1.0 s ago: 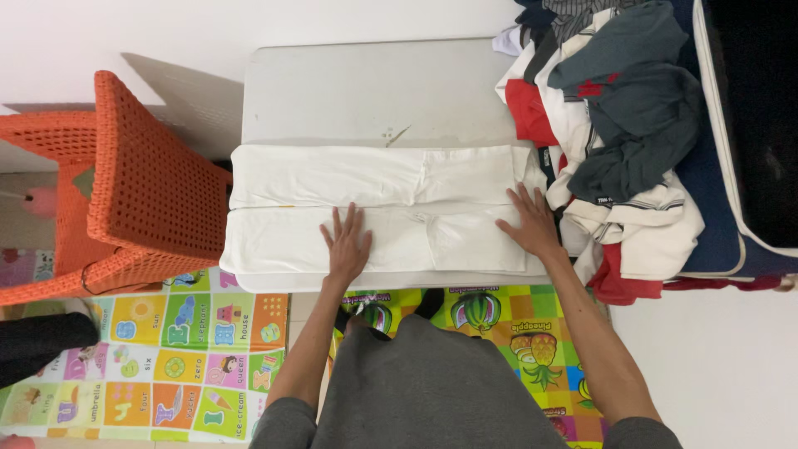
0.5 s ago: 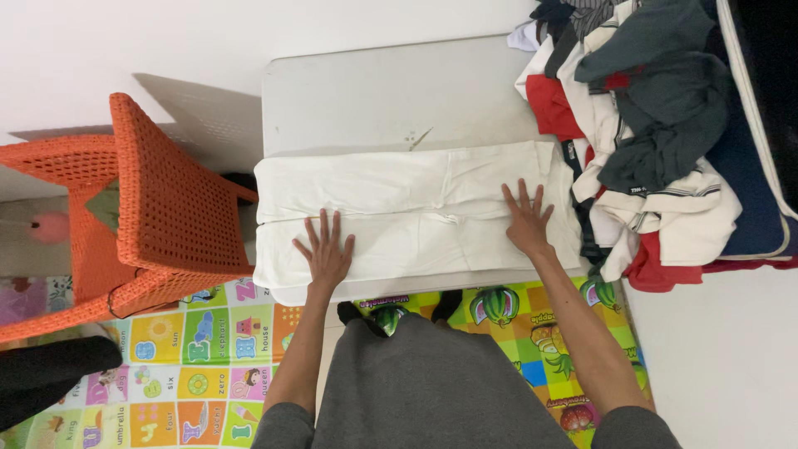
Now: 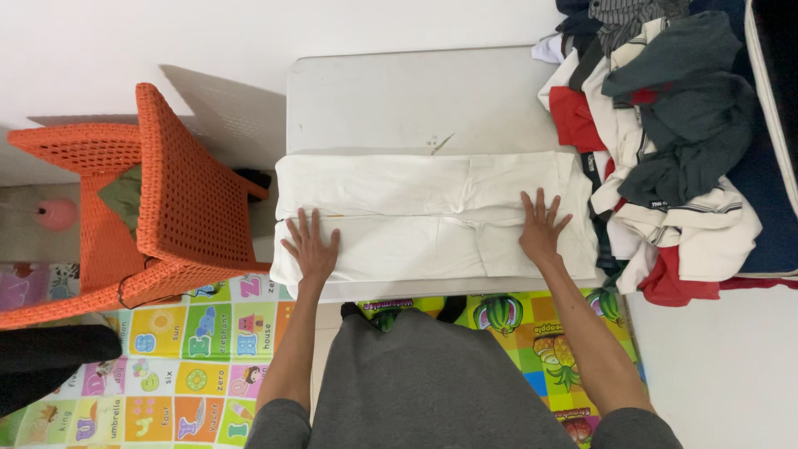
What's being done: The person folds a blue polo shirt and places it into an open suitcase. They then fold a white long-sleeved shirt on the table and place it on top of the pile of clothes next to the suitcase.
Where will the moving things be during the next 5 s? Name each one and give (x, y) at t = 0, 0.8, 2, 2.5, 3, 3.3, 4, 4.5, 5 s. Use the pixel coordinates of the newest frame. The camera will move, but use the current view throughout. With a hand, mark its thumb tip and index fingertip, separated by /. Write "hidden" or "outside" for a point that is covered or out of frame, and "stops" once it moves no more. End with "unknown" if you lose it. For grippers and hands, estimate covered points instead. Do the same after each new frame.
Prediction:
white long-sleeved shirt: (433, 217) (433, 217) (444, 215) (447, 217) (437, 217) (431, 217) (460, 205) (455, 216) (463, 210)
left hand: (337, 234)/(313, 211) (328, 228)/(313, 207) (347, 216)/(340, 207) (333, 215)/(303, 212) (296, 190)/(298, 198) (304, 178)/(310, 178) (471, 155)/(461, 163) (533, 206)/(519, 200) (407, 253)/(400, 229)
right hand: (531, 231)/(525, 194) (531, 234)/(524, 194) (528, 235)/(522, 194) (528, 235)/(523, 195) (530, 231)/(526, 197) (528, 226)/(529, 193) (505, 221)/(501, 203) (548, 197)/(519, 194) (516, 208)/(524, 192)

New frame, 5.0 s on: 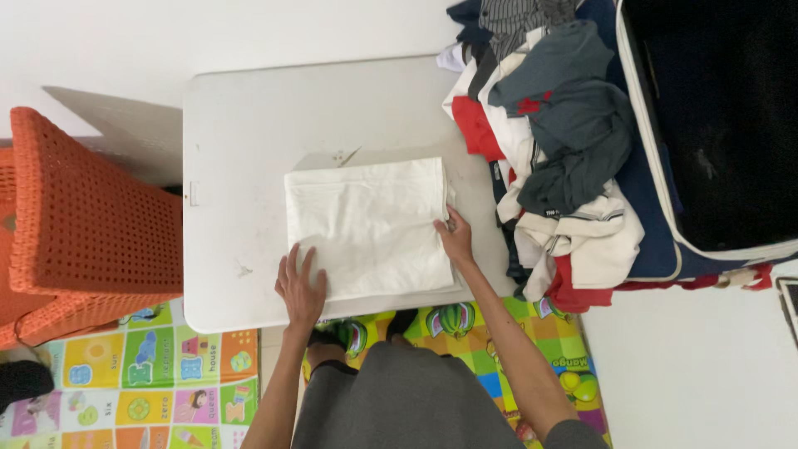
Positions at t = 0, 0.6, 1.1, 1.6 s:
left hand: (322, 274)/(313, 251) (304, 261)/(304, 239) (316, 270)/(304, 244) (323, 275)/(306, 249)
right hand: (434, 220)/(443, 203) (453, 215)/(459, 217) (452, 215)/(454, 218) (453, 229)/(460, 216)

